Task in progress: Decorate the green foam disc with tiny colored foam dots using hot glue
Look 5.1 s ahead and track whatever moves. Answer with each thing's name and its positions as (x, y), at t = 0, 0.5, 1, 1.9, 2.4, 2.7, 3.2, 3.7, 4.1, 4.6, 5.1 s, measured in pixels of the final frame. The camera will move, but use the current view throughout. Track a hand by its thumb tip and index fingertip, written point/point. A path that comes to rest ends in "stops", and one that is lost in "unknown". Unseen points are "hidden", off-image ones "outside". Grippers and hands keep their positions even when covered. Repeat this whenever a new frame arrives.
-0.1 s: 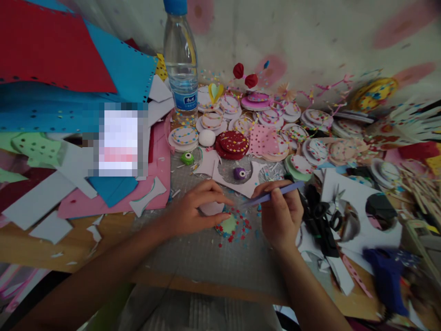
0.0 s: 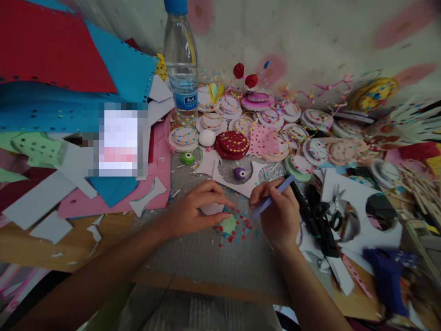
purple tweezers: (271, 198) (252, 203) (251, 206) (250, 207) (250, 205) (248, 206) (248, 204) stops
left hand: (228, 216)/(235, 207) (227, 213)/(228, 208) (227, 212)/(227, 214) (227, 219)/(227, 215) (226, 218)/(229, 214) (226, 217)/(225, 216) (226, 217)/(227, 216) (225, 215)/(228, 215) (223, 212)/(222, 217) (222, 211)/(221, 217) (226, 216)/(228, 213)
right hand: (270, 188)/(268, 196) (234, 209)/(238, 218) (231, 215)/(236, 223) (229, 218)/(235, 222) (231, 214)/(237, 221) (230, 215)/(234, 223) (231, 215)/(237, 222) (230, 213)/(237, 221) (229, 215)/(237, 222) (228, 218)/(236, 222) (232, 215)/(239, 221)

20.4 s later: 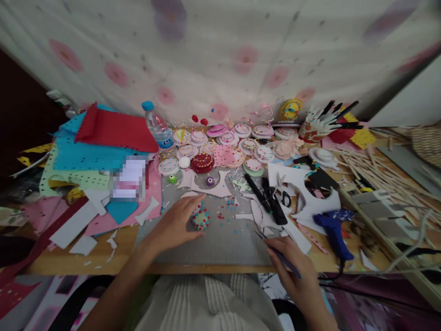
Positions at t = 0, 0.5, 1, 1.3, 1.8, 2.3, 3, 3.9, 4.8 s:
purple tweezers: (279, 254) (242, 232) (232, 218) (236, 216) stops
green foam disc with colored dots: (201, 218) (189, 204) (189, 200) (189, 201) (201, 195) (192, 198) (203, 207) (178, 219) (181, 217)
left hand: (202, 230)/(206, 198) (183, 204)/(182, 185) (190, 216)/(187, 179) (191, 215)/(186, 179) (205, 210)/(192, 169) (196, 212)/(178, 174) (196, 235)/(187, 190) (176, 227)/(177, 210) (181, 229)/(184, 206)
right hand: (270, 251)/(264, 244) (239, 232)/(231, 223) (233, 227)/(226, 217) (236, 223)/(230, 213) (238, 219)/(234, 207) (263, 224)/(258, 215) (203, 215)/(212, 190) (203, 211)/(199, 216) (197, 243)/(193, 239)

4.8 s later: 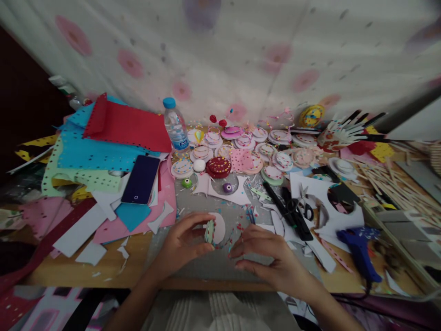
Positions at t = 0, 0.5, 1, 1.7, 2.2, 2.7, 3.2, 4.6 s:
green foam disc with colored dots: (209, 232) (218, 256) (216, 248) (210, 226) (224, 215) (224, 221) (224, 221) hidden
light green perforated foam sheet: (79, 178) (79, 178) (79, 178) (79, 178) (79, 178) (79, 178) (79, 178) (100, 160)
blue perforated foam sheet: (98, 153) (98, 153) (98, 153) (98, 153) (98, 153) (98, 153) (98, 153) (128, 146)
left hand: (212, 246)/(214, 219) (221, 280)/(223, 241) (219, 267)/(216, 230) (213, 235)/(211, 216) (230, 232)/(223, 205) (134, 231)/(136, 238) (110, 236)/(107, 221) (58, 188)/(67, 186)
right hand: (236, 267)/(231, 261) (237, 282)/(235, 283) (243, 253)/(236, 250) (313, 247)/(308, 236) (327, 255)/(322, 244) (243, 228)/(231, 227) (105, 211)/(98, 209) (89, 179)/(77, 172)

